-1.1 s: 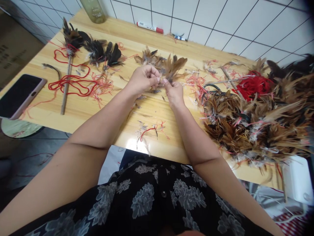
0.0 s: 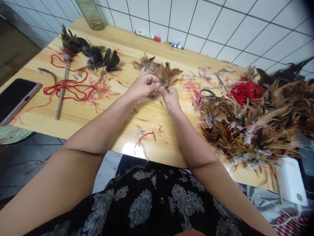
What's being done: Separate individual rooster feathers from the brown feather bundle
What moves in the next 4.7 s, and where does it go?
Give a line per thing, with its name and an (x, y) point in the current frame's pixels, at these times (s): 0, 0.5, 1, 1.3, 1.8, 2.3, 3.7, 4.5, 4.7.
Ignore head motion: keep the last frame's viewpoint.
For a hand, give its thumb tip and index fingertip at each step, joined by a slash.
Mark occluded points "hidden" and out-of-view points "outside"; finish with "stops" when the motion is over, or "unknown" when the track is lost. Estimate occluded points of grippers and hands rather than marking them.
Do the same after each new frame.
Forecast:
brown feather bundle: (167, 76) (164, 77) (160, 75) (170, 72) (165, 74) (160, 76) (165, 77) (162, 80) (159, 73)
left hand: (163, 88)/(157, 86) (166, 89)/(155, 89) (165, 87)/(153, 87) (149, 89)/(150, 86) (151, 95)/(151, 92) (151, 87)/(155, 91) (159, 89)/(158, 91) (162, 90)/(156, 92) (166, 82)/(153, 85)

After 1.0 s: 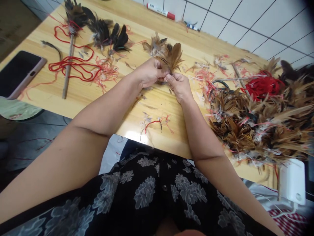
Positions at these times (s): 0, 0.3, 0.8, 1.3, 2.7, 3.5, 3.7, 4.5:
brown feather bundle: (172, 60) (184, 57) (178, 59) (172, 61) (178, 62) (174, 66) (171, 58) (171, 61)
left hand: (175, 75)/(164, 73) (159, 75)/(160, 72) (160, 82)/(160, 79) (160, 73)/(165, 78) (169, 76)/(168, 78) (172, 78)/(165, 79) (177, 69)/(162, 72) (177, 81)/(168, 76)
right hand: (156, 69)/(166, 80) (164, 61)/(171, 76) unknown

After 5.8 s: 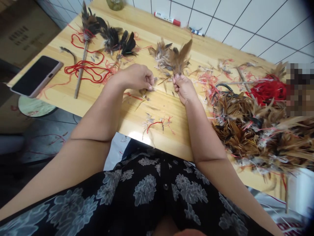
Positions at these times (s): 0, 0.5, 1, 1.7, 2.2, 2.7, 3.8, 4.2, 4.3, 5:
brown feather bundle: (180, 61) (176, 62) (173, 66) (183, 62) (183, 62) (183, 61) (183, 61) (176, 64) (175, 64) (190, 62)
small dark feather: (155, 81) hidden hidden (146, 87) (145, 88) (145, 88) (145, 88) hidden hidden hidden
left hand: (147, 88)/(150, 87) (159, 78)/(162, 81) (168, 78)/(170, 83) (146, 86)/(140, 85) (146, 66)/(145, 66) (152, 74)/(153, 76) (164, 66)/(154, 66) (170, 77)/(162, 74) (170, 77)/(163, 74) (159, 90)/(157, 86)
right hand: (168, 65)/(173, 80) (166, 66)/(170, 82) (160, 73)/(165, 84) (167, 64)/(175, 80) (168, 64)/(175, 80) (167, 65)/(175, 80) (170, 65)/(174, 82) (166, 69)/(170, 84) (165, 70)/(169, 84) (176, 61)/(176, 77)

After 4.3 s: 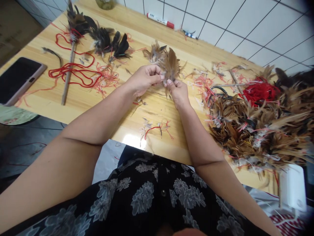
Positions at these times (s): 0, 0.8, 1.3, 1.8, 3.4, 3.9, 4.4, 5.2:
brown feather bundle: (170, 67) (186, 65) (192, 64) hidden (192, 64) (185, 63) (174, 66) (170, 67)
left hand: (166, 80)/(159, 77) (155, 93)/(153, 89) (154, 80)/(154, 78) (169, 76)/(159, 75) (155, 76)/(158, 75) (156, 77)/(157, 77) (166, 80)/(162, 76) (173, 81)/(163, 83)
right hand: (161, 73)/(165, 86) (172, 64)/(172, 79) (179, 62)/(177, 79) unknown

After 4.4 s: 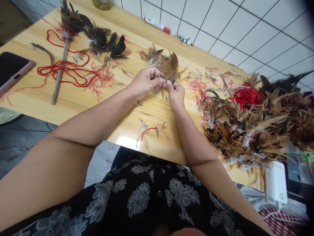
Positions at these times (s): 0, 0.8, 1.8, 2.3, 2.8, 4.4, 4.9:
brown feather bundle: (170, 69) (167, 71) (159, 64) (160, 64) (159, 63) (165, 69) (164, 70)
left hand: (163, 82)/(159, 78) (170, 83)/(160, 85) (164, 75)/(157, 75) (167, 77)/(155, 80) (166, 78)/(155, 78) (166, 86)/(162, 80) (170, 83)/(161, 81)

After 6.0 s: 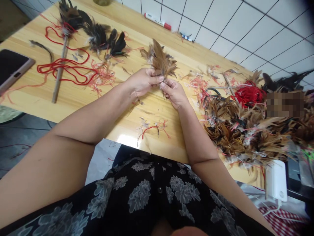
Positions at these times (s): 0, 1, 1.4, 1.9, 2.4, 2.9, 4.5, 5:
brown feather bundle: (163, 64) (165, 67) (190, 65) (192, 64) (183, 64) (168, 68) (190, 66) (187, 65)
left hand: (169, 77)/(161, 80) (170, 82)/(162, 83) (154, 67)/(150, 68) (161, 75)/(159, 76) (163, 73)/(157, 76) (161, 82)/(159, 82) (157, 86)/(152, 85) (164, 83)/(157, 86)
right hand: (149, 75)/(162, 85) (160, 83)/(162, 89) (178, 66)/(179, 79) (180, 62)/(177, 77) (170, 65)/(167, 78) unknown

